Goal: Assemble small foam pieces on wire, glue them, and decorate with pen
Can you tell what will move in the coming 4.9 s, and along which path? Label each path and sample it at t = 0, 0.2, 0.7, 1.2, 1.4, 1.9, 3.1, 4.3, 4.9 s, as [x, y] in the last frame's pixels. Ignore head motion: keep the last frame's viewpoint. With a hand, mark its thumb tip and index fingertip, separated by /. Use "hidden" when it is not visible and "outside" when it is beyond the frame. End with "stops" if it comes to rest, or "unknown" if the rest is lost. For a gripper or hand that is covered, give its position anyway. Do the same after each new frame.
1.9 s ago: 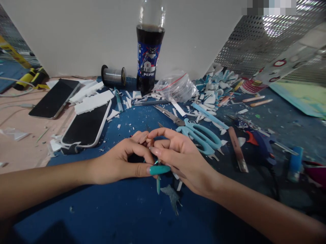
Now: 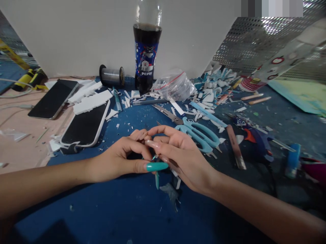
segmented foam fish on wire: [169, 182] [171, 182] [172, 176] [168, 169] [167, 169] [167, 169] [162, 165] hidden [163, 166]
left hand: [157, 167]/[152, 173] [157, 168]/[151, 172] [147, 146]/[153, 163] [145, 138]/[148, 153] [146, 137]/[147, 153] [146, 139]/[142, 157] [143, 128]/[139, 145] unknown
right hand: [149, 139]/[148, 136] [150, 137]/[150, 135] [153, 135]/[154, 133] [155, 133]/[155, 132] [154, 133]/[155, 132] [155, 132]/[154, 132] [168, 121]/[159, 123] unknown

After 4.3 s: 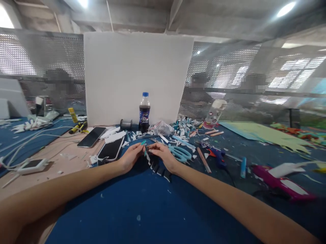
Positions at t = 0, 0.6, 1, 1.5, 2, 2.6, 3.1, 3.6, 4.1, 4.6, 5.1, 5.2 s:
segmented foam fish on wire: hidden [156, 167] [156, 164] [153, 157] [153, 159] [153, 159] stops

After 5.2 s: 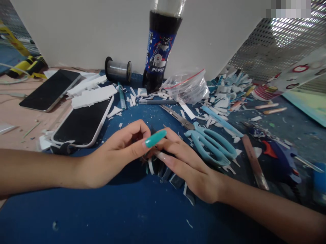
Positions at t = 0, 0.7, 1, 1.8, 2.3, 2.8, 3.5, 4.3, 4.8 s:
left hand: [155, 134]/[148, 145] [151, 134]/[144, 150] [149, 131]/[143, 151] [152, 136]/[140, 150] [154, 138]/[139, 150] [156, 138]/[140, 156] [158, 143]/[142, 154] [157, 145]/[145, 152] [150, 134]/[140, 155]
right hand: [161, 152]/[147, 161] [161, 153]/[147, 161] [161, 152]/[147, 159] [159, 154]/[150, 160] [158, 157]/[150, 160] [155, 162]/[148, 159] [156, 155]/[155, 164] [161, 157]/[154, 160] [159, 158]/[149, 159]

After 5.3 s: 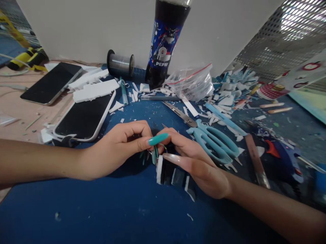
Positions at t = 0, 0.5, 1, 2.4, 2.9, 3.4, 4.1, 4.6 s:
segmented foam fish on wire: [171, 174] [171, 175] [171, 173] [172, 174] [171, 173] [172, 174] [181, 177] [185, 172]
left hand: [156, 137]/[147, 151] [159, 157]/[148, 150] [159, 153]/[151, 148] [153, 128]/[144, 144] [154, 133]/[144, 146] [150, 125]/[143, 145] [153, 132]/[146, 145] [162, 117]/[160, 122]
right hand: [169, 155]/[159, 155] [167, 145]/[164, 159] [169, 141]/[163, 157] [169, 142]/[165, 159] [169, 142]/[164, 158] [169, 142]/[163, 158] [174, 137]/[164, 152] [188, 119]/[173, 137]

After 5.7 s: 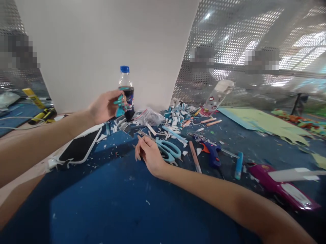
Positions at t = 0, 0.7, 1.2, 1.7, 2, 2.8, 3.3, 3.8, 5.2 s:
segmented foam fish on wire: [141, 153] [119, 132] [113, 146] [107, 136] [105, 123] [106, 110] [105, 106] [112, 109] [115, 112]
light blue scissors: [163, 146] [163, 146] [163, 146] [163, 146] [159, 144] [160, 119] [150, 116] [149, 120] [147, 123]
left hand: [125, 92]/[121, 99] [105, 134]/[102, 132] [125, 131]/[131, 126] [120, 115]/[121, 115] [117, 103]/[116, 103] [112, 84]/[113, 85] [104, 75]/[102, 78] [111, 81]/[109, 83] [118, 88]/[115, 89]
right hand: [137, 136]/[140, 148] [137, 127]/[145, 138] [127, 119]/[132, 125] [158, 142]/[164, 137] [162, 154]/[167, 148] [146, 132]/[155, 133] [139, 122]/[148, 122] [141, 126]/[153, 129] [150, 126]/[155, 132]

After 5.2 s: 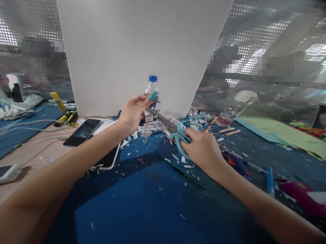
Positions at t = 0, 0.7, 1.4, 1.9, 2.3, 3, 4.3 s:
segmented foam fish on wire: [148, 122] [149, 122] [147, 124] [159, 141] [163, 166] [157, 162] [158, 180]
light blue scissors: [177, 134] [181, 131] [195, 141] [196, 146] stops
left hand: [153, 99]/[151, 100] [154, 105]/[150, 95] [152, 106]/[151, 96] [166, 122]/[168, 114] [155, 125]/[149, 124] [149, 156]/[142, 158] [151, 186]/[150, 176]
right hand: [180, 137]/[185, 143] [179, 135]/[189, 142] [193, 136]/[194, 132] [160, 154]/[158, 131] [157, 160]/[160, 163] [158, 169]/[163, 160] [174, 174]/[170, 170]

